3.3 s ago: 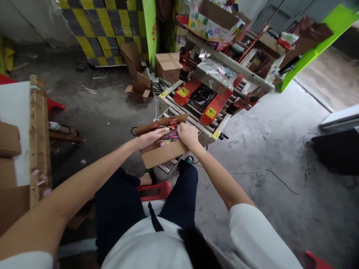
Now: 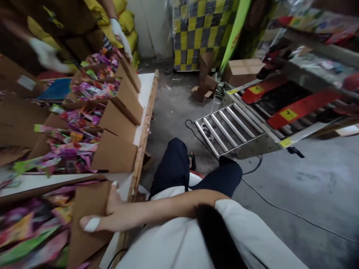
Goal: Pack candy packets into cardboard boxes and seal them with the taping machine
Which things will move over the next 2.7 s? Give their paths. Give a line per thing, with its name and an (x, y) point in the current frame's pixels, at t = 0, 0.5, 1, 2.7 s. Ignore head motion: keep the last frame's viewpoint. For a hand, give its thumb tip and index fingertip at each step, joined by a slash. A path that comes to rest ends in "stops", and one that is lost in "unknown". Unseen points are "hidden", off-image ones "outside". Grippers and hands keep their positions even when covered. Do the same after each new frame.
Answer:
cardboard box of candy packets: hidden (189, 138) (242, 123) (242, 131)

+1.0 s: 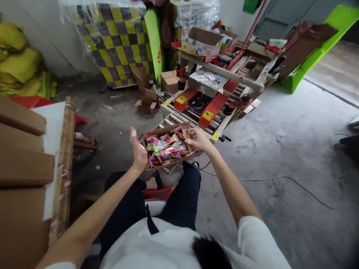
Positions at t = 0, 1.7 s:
cardboard box of candy packets: (167, 146) (175, 148)
right hand: (184, 141)/(186, 132) (176, 142)/(173, 135)

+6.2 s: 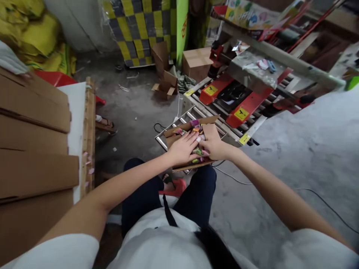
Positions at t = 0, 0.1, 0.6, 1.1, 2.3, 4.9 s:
cardboard box of candy packets: (192, 143) (191, 142) (189, 137) (198, 135) (199, 135) hidden
cardboard box of candy packets: (35, 196) (35, 196) (35, 196) (35, 196) (35, 196) (192, 140)
left hand: (200, 156)/(199, 138) (198, 154)/(198, 138) (190, 146)/(199, 134) (193, 134)/(194, 121) (194, 131)/(195, 123) unknown

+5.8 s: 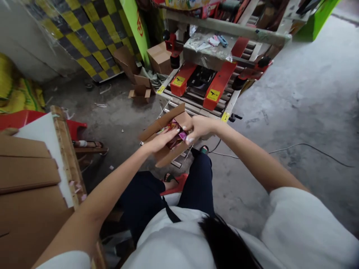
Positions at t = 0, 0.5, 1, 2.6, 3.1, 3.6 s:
cardboard box of candy packets: (169, 136) (176, 136) (177, 136) hidden hidden hidden
cardboard box of candy packets: (31, 217) (31, 217) (31, 217) outside (5, 265) (168, 131)
left hand: (175, 137)/(181, 132) (183, 139)/(178, 124) (173, 122)/(176, 116) unknown
right hand: (184, 142)/(187, 135) (184, 138)/(185, 126) (181, 137)/(181, 125) outside (109, 218)/(103, 173) (192, 121)/(187, 109)

